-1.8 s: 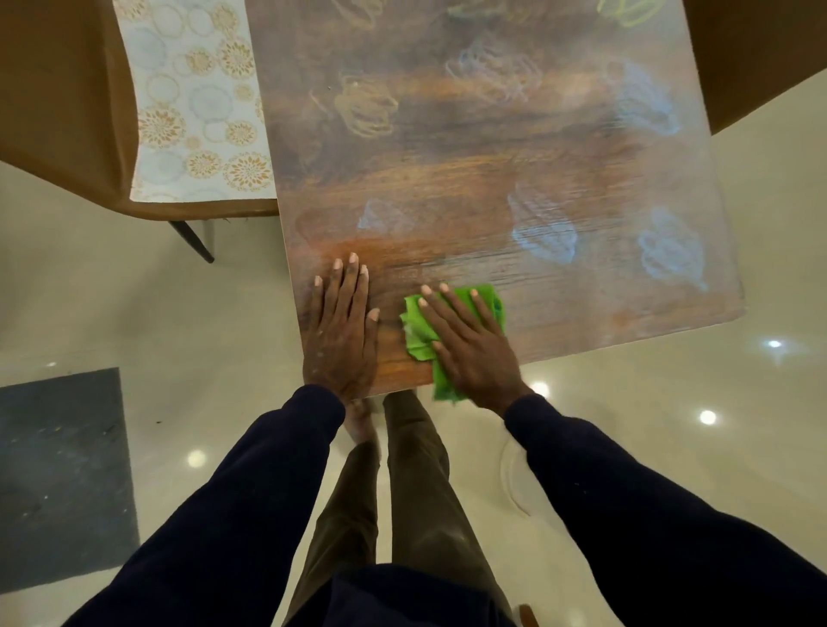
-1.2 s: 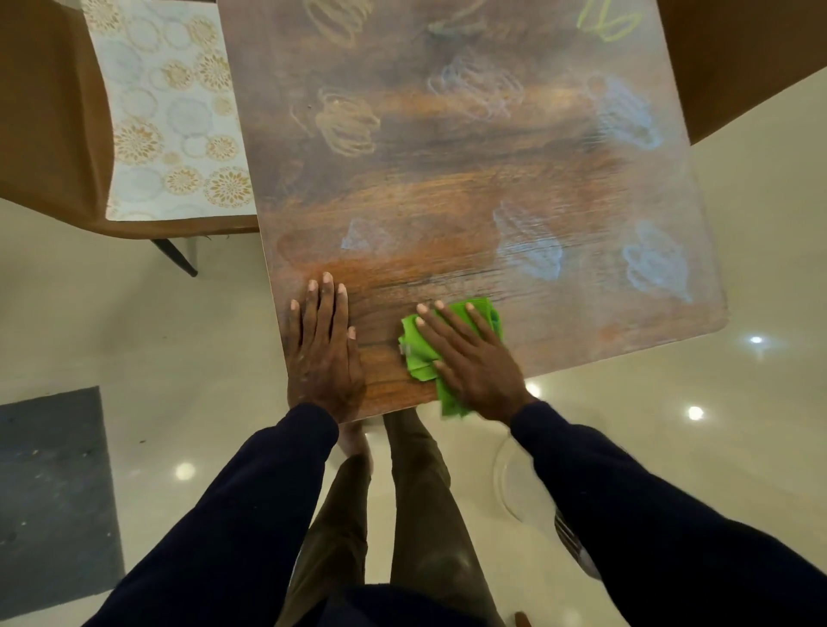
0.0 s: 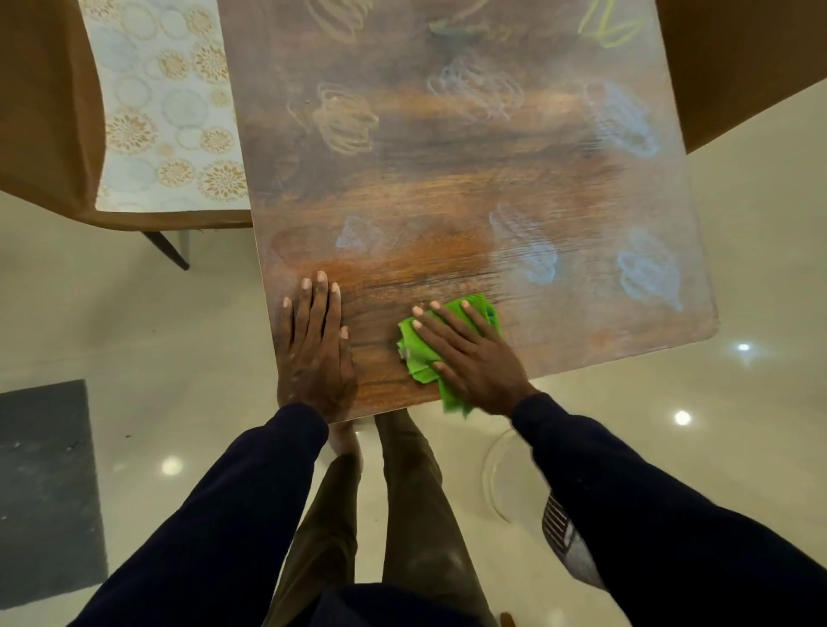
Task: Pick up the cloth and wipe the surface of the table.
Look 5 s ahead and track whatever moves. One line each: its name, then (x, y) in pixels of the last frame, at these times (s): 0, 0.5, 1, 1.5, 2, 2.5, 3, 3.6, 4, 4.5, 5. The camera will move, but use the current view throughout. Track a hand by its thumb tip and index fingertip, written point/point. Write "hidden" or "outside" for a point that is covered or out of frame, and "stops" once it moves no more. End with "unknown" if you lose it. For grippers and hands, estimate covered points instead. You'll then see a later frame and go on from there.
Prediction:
green cloth: (450, 345) (419, 347) (437, 289) (471, 275) (469, 308) (455, 324) (425, 334) (380, 305) (342, 314) (319, 314) (355, 301)
left hand: (334, 329)/(322, 288) (333, 329)/(321, 287) (333, 329)/(322, 287) (335, 328)/(322, 288) (336, 329)/(322, 287) (336, 329)/(323, 287) (334, 329)/(321, 287) (309, 354)/(289, 317) (293, 365)/(273, 330) (253, 410)/(230, 372) (259, 410)/(235, 370)
right hand: (438, 346)/(427, 305) (396, 348)/(390, 302) (410, 279)/(420, 237) (450, 256)/(457, 215) (444, 290)/(443, 250) (431, 322)/(417, 283) (409, 337)/(392, 298) (358, 299)/(336, 261) (314, 326)/(296, 285) (284, 310)/(271, 265) (315, 299)/(308, 253)

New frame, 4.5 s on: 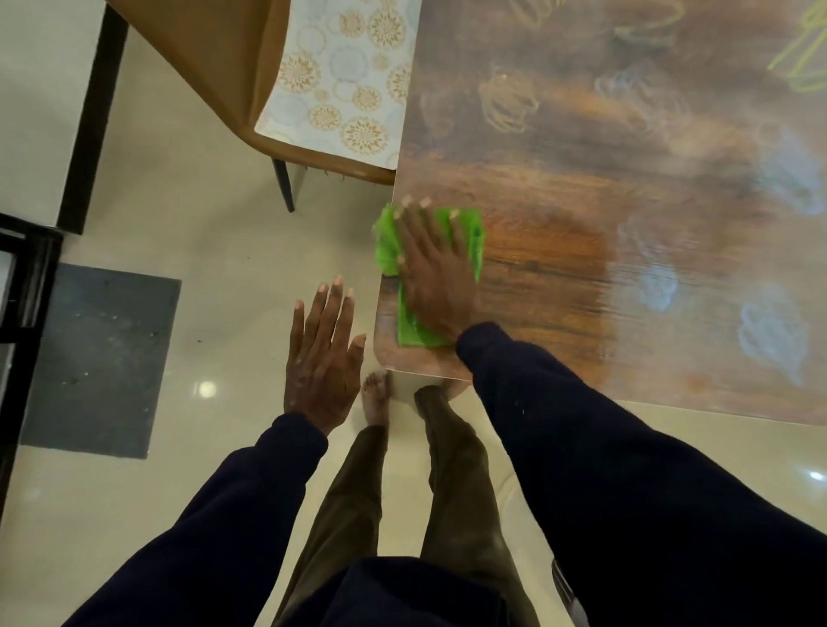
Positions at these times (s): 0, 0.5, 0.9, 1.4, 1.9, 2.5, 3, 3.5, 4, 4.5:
green cloth: (430, 268) (468, 265) (468, 288) (461, 276) (464, 283) (452, 268) (461, 268) (504, 329) (501, 337) (536, 290)
left hand: (352, 332)/(341, 293) (357, 333)/(347, 292) (351, 325)/(341, 286) (358, 333)/(348, 291) (362, 331)/(350, 292) (355, 322)/(343, 284) (353, 316)/(341, 278) (387, 292)/(376, 252) (451, 269)/(448, 230) (455, 278)/(454, 235)
right hand: (402, 254)/(403, 210) (433, 252)/(440, 209) (445, 277)/(440, 236) (439, 264)/(432, 225) (439, 277)/(430, 237) (426, 255)/(427, 213) (440, 251)/(439, 210) (484, 327)/(476, 285) (477, 335)/(482, 293) (516, 280)/(531, 240)

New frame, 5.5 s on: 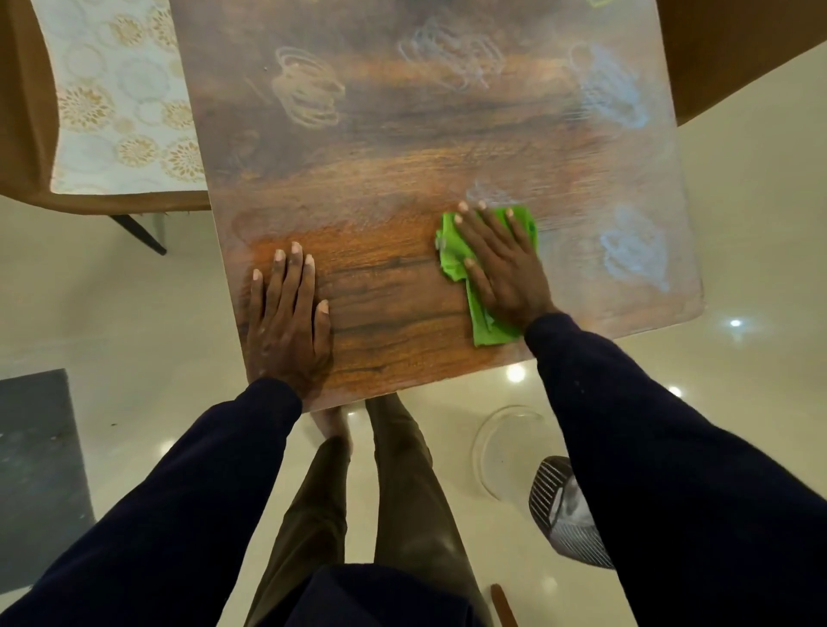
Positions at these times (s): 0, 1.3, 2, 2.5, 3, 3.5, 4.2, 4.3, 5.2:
green cloth: (490, 268) (544, 253) (536, 224) (561, 248) (534, 264) (504, 298) (527, 294) (551, 260) (494, 283)
left hand: (314, 303)/(295, 258) (411, 274)/(396, 229) stops
right hand: (465, 251)/(460, 209) (519, 245)/(514, 203) (502, 210)/(512, 166) (535, 236)/(536, 194) (505, 252)/(496, 210) (473, 311)/(459, 270) (504, 300)/(492, 259) (525, 252)/(523, 210) (465, 290)/(464, 244)

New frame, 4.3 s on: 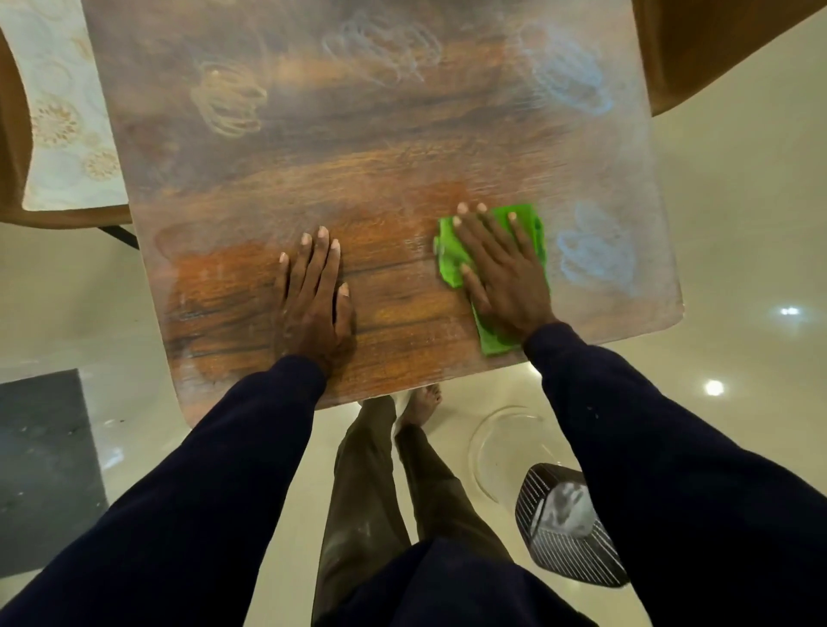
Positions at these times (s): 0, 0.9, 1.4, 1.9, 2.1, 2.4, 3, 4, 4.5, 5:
green cloth: (494, 269) (431, 294) (457, 256) (489, 238) (432, 284) (508, 230) (508, 240) (455, 312) (556, 269) (622, 253)
left hand: (337, 287)/(324, 240) (336, 287)/(323, 242) (335, 286)/(323, 240) (337, 286)/(323, 241) (336, 286)/(323, 242) (337, 286)/(324, 241) (336, 285)/(322, 240) (337, 286)/(324, 241) (349, 285)/(332, 239) (436, 259)/(429, 213)
right hand: (464, 261)/(461, 214) (398, 303)/(397, 254) (424, 237)/(437, 189) (453, 222)/(467, 176) (405, 291)/(396, 245) (482, 211)/(486, 164) (479, 228)/(476, 183) (427, 314)/(425, 268) (527, 245)/(554, 210) (602, 230)/(613, 194)

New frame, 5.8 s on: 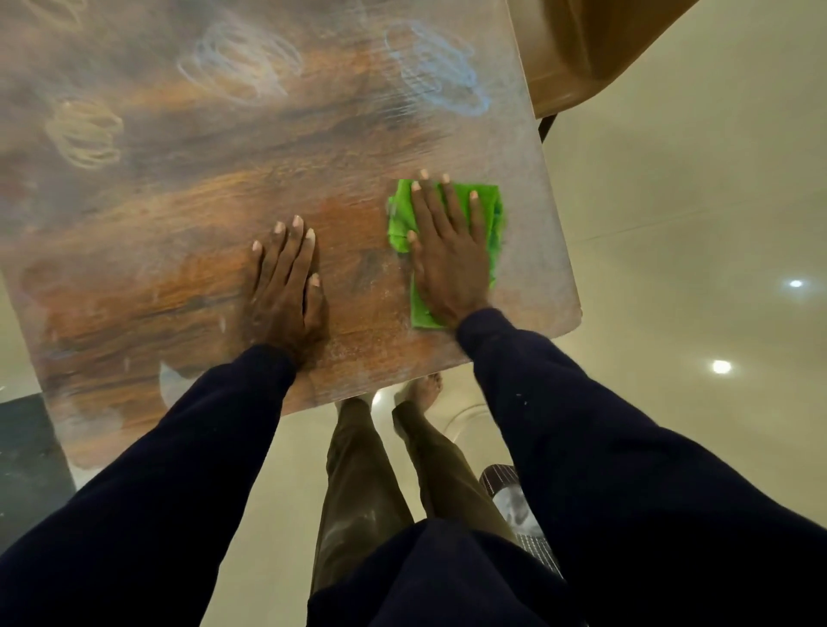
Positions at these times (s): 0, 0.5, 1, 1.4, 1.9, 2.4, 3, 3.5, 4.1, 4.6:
green cloth: (447, 246) (462, 233) (477, 257) (421, 310) (413, 256) (475, 217) (495, 241) (440, 320) (391, 303) (403, 253)
left hand: (307, 275)/(298, 231) (305, 274)/(297, 229) (306, 273)/(297, 229) (307, 274)/(298, 229) (307, 274)/(298, 230) (307, 275)/(298, 230) (307, 274)/(297, 231) (307, 273)/(298, 228) (304, 274)/(297, 229) (277, 274)/(268, 235)
right hand: (414, 228)/(419, 181) (424, 217)/(428, 172) (447, 245)/(441, 201) (394, 320)/(374, 279) (380, 259)/(373, 212) (444, 198)/(449, 151) (464, 224)/(467, 178) (418, 329)/(405, 285) (367, 307)/(359, 259) (368, 238)/(371, 190)

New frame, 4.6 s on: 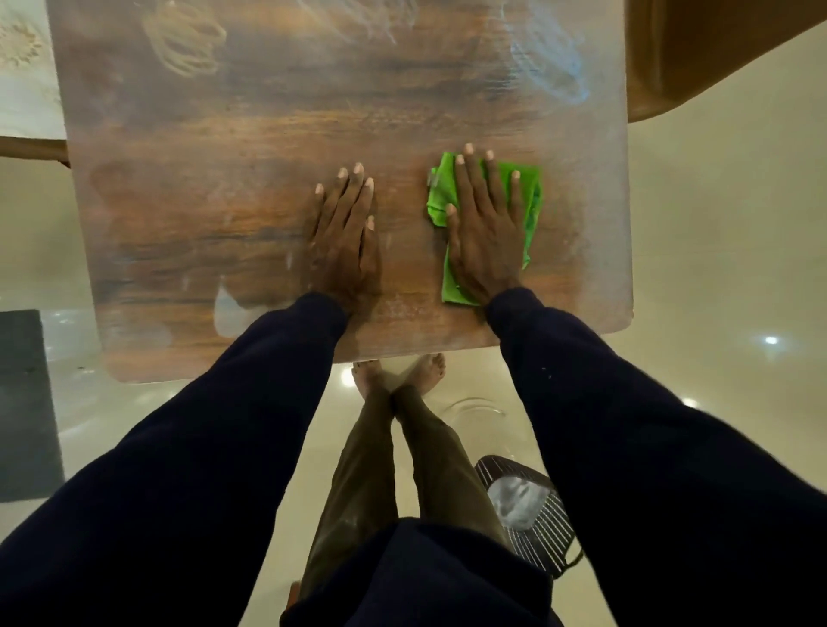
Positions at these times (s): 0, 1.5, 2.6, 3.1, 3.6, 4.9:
green cloth: (483, 222) (332, 305) hidden (555, 246) (549, 266) (562, 266)
left hand: (359, 219)/(357, 179) (241, 290)/(224, 245) unknown
right hand: (454, 201)/(466, 155) (311, 313)/(298, 265) unknown

